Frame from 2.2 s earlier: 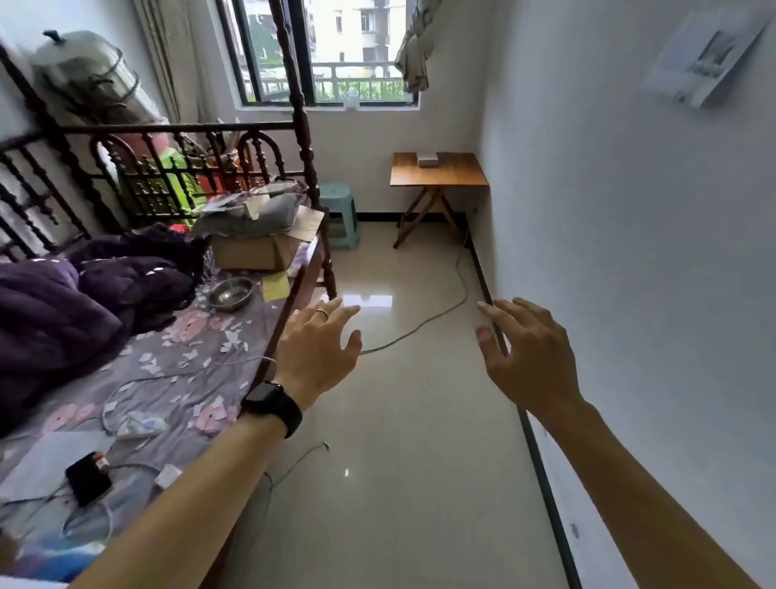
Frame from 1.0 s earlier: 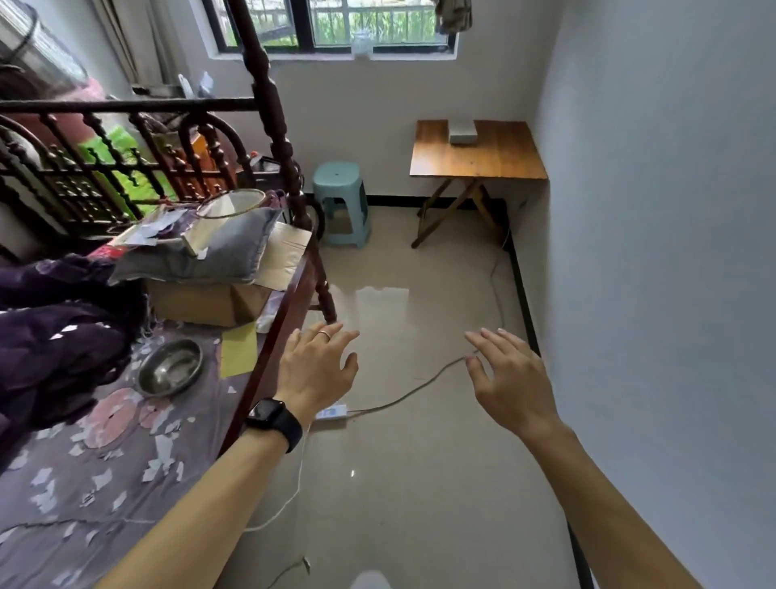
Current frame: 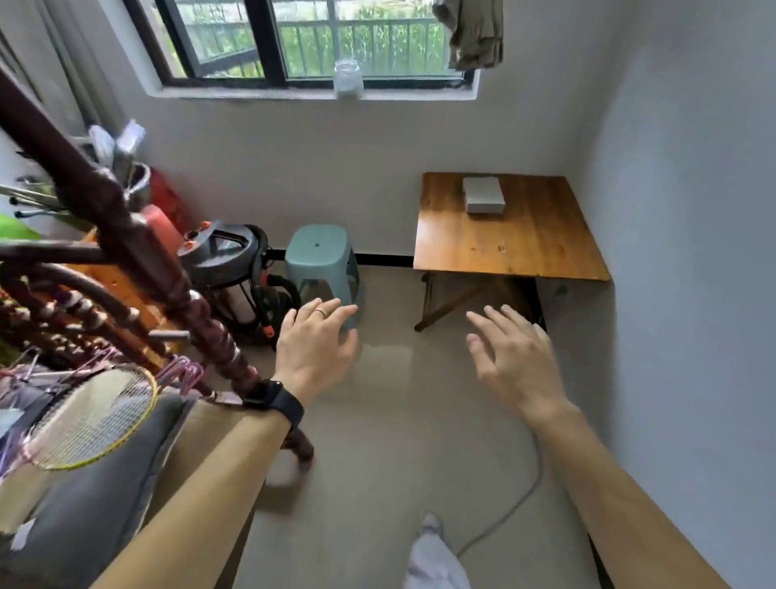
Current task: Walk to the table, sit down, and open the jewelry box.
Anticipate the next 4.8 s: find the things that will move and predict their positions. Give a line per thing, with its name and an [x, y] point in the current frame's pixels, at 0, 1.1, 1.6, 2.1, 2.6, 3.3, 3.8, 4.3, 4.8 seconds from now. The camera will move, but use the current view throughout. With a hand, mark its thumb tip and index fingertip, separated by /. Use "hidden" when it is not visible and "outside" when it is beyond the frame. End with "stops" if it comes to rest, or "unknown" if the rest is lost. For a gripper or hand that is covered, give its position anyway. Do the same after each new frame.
left hand: [353, 333]/[352, 307] [377, 134]/[379, 135] [422, 126]/[428, 129] [469, 141]/[475, 147] [470, 172]/[476, 178] [444, 177]/[451, 178] [431, 171]/[440, 171] [464, 182]/[475, 180] [452, 190]/[466, 184]
right hand: [475, 337]/[471, 314] [418, 127]/[417, 127] [455, 133]/[455, 134] [479, 148]/[485, 152] [471, 182]/[478, 186] [443, 193]/[450, 196] [425, 186]/[434, 188] [461, 190]/[475, 188] [451, 202]/[466, 200]

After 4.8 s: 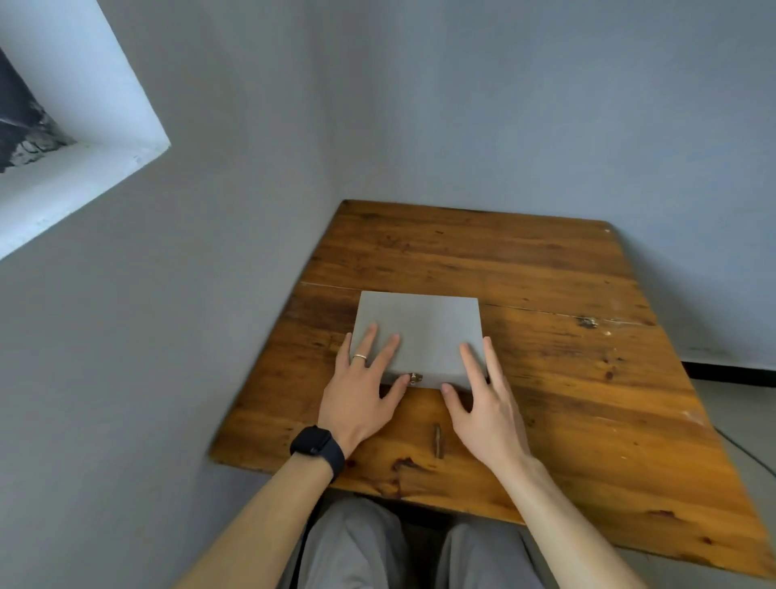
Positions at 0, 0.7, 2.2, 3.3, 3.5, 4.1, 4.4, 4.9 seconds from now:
gray jewelry box: [420, 338] [435, 375] [436, 376] [435, 377] [439, 379] [437, 350] [436, 332] [443, 319]
left hand: [408, 373]/[396, 330] [430, 434]/[414, 379] [431, 430]/[424, 388] [395, 416]/[382, 368] [397, 408]/[381, 364] [385, 275]/[369, 266] [385, 261]/[377, 244] [397, 251]/[391, 233]
right hand: [444, 388]/[465, 344] [458, 442]/[506, 385] [462, 443]/[504, 390] [470, 435]/[514, 391] [471, 434]/[507, 402] [479, 423]/[507, 390] [478, 412]/[507, 374] [480, 396]/[512, 359]

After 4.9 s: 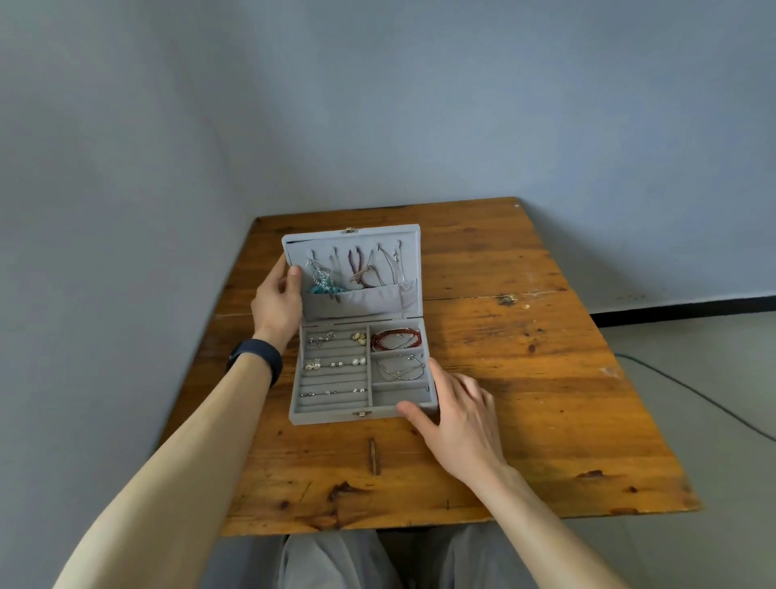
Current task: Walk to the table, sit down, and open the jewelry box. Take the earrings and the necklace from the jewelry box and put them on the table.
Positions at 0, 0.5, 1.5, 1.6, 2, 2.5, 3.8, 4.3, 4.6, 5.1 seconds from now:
blue feather earring: hidden hidden hidden hidden [297, 292] [321, 478] [229, 539] [186, 583] [197, 526] [217, 480]
blue feather earring: hidden hidden hidden hidden [311, 294] [343, 476] [314, 531] [223, 570] [216, 544] [243, 471]
left hand: [296, 266]/[290, 248] [315, 346]/[299, 317] [322, 367]/[288, 339] [322, 366]/[287, 339] [301, 357]/[283, 339] [333, 413]/[339, 399] [250, 465]/[253, 468] [207, 499]/[211, 491] [218, 457]/[222, 454] [227, 415]/[230, 407]
right hand: [403, 399]/[433, 352] [372, 342]/[385, 314] [312, 250]/[319, 254] [310, 243]/[317, 246] [326, 265]/[326, 264] [344, 419]/[338, 423] [313, 480]/[312, 469] [228, 514]/[229, 502] [220, 473]/[220, 474] [237, 415]/[243, 414]

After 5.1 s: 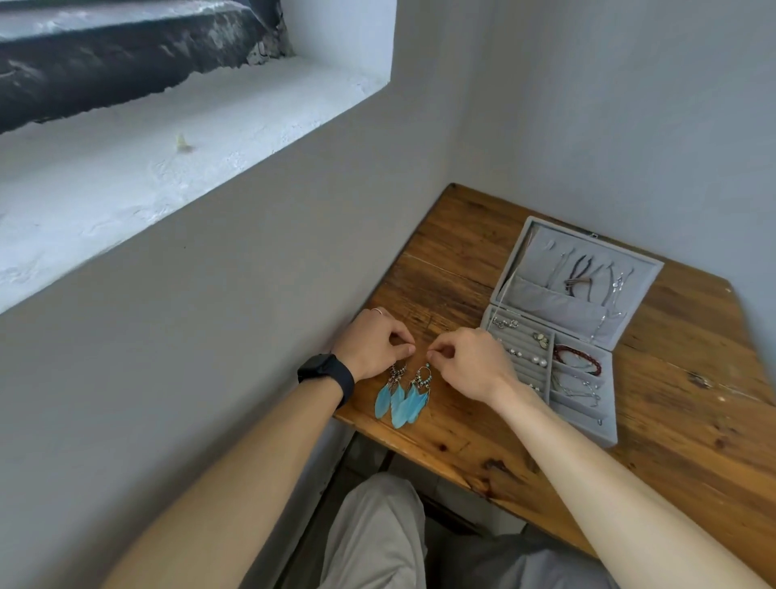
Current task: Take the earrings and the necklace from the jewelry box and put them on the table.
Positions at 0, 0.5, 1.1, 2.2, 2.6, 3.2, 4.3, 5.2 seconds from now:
blue feather earring: [390, 393] [394, 391] [397, 396] [409, 406] [414, 410] stops
blue feather earring: [415, 398] [414, 390] [409, 400] [425, 405] [431, 406] stops
thin chain necklace with pendant: [559, 267] [559, 267] [559, 267] [559, 267] [559, 267] hidden [633, 212] [657, 432]
left hand: [414, 345]/[414, 339] [397, 364]/[399, 348] [390, 377]/[398, 353] [487, 368]/[493, 333] [546, 280]/[550, 236] [528, 255]/[528, 208] [552, 241]/[550, 193] [664, 416]/[657, 410]
right hand: [428, 350]/[427, 351] [429, 374]/[432, 358] [416, 403]/[419, 373] [559, 412]/[557, 379] [620, 324]/[616, 301] [570, 268]/[568, 260] [667, 178]/[664, 182] [712, 384]/[700, 390]

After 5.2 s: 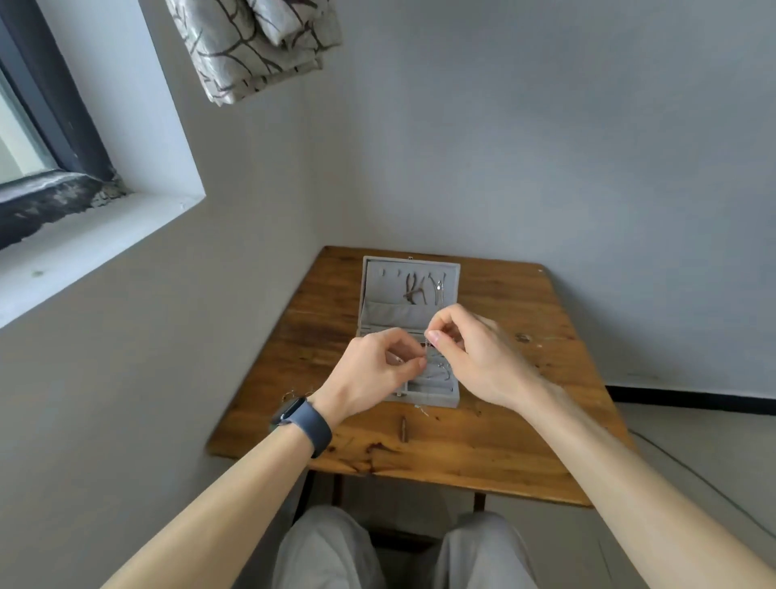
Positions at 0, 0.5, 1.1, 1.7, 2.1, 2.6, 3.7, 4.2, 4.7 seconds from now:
thin chain necklace with pendant: [424, 370] [430, 424] [430, 433] [427, 423] [400, 439] [408, 435] [424, 426] [436, 429] [429, 431]
left hand: [426, 359]/[424, 358] [438, 409]/[436, 408] [437, 408]/[436, 403] [426, 400]/[429, 402] [416, 374]/[420, 394] [392, 372]/[413, 367] [394, 373]/[409, 369] [405, 381]/[428, 365] [395, 380]/[417, 364]
right hand: [433, 328]/[432, 334] [437, 380]/[436, 382] [440, 389]/[437, 388] [443, 384]/[443, 382] [411, 412]/[397, 406] [429, 435]/[423, 440] [453, 464]/[439, 447] [466, 443]/[458, 430] [452, 461]/[449, 441]

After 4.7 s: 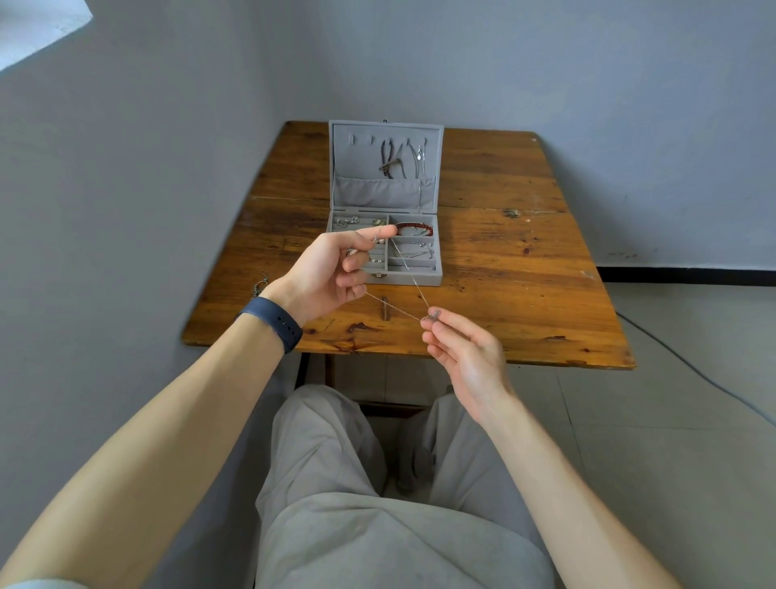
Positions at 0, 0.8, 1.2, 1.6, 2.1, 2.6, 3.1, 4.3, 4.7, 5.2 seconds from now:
thin chain necklace with pendant: [410, 300] [443, 313] [496, 306] [564, 292] [605, 297] [613, 300] [616, 302] [602, 312] hidden hidden
left hand: [370, 249]/[395, 232] [395, 302]/[376, 336] [447, 281]/[429, 295] [510, 245]/[513, 242] [569, 251]/[567, 252] [588, 258]/[589, 261] [588, 253]/[588, 257] [378, 248]/[379, 215] [340, 174]/[326, 140] [337, 165]/[327, 135]
right hand: [434, 327]/[430, 310] [499, 314]/[498, 303] [540, 335]/[543, 320] [575, 344]/[573, 340] [618, 340]/[613, 348] [620, 345]/[622, 354] [615, 351]/[615, 352] [429, 236]/[425, 217] [400, 164]/[397, 152] [402, 154]/[389, 146]

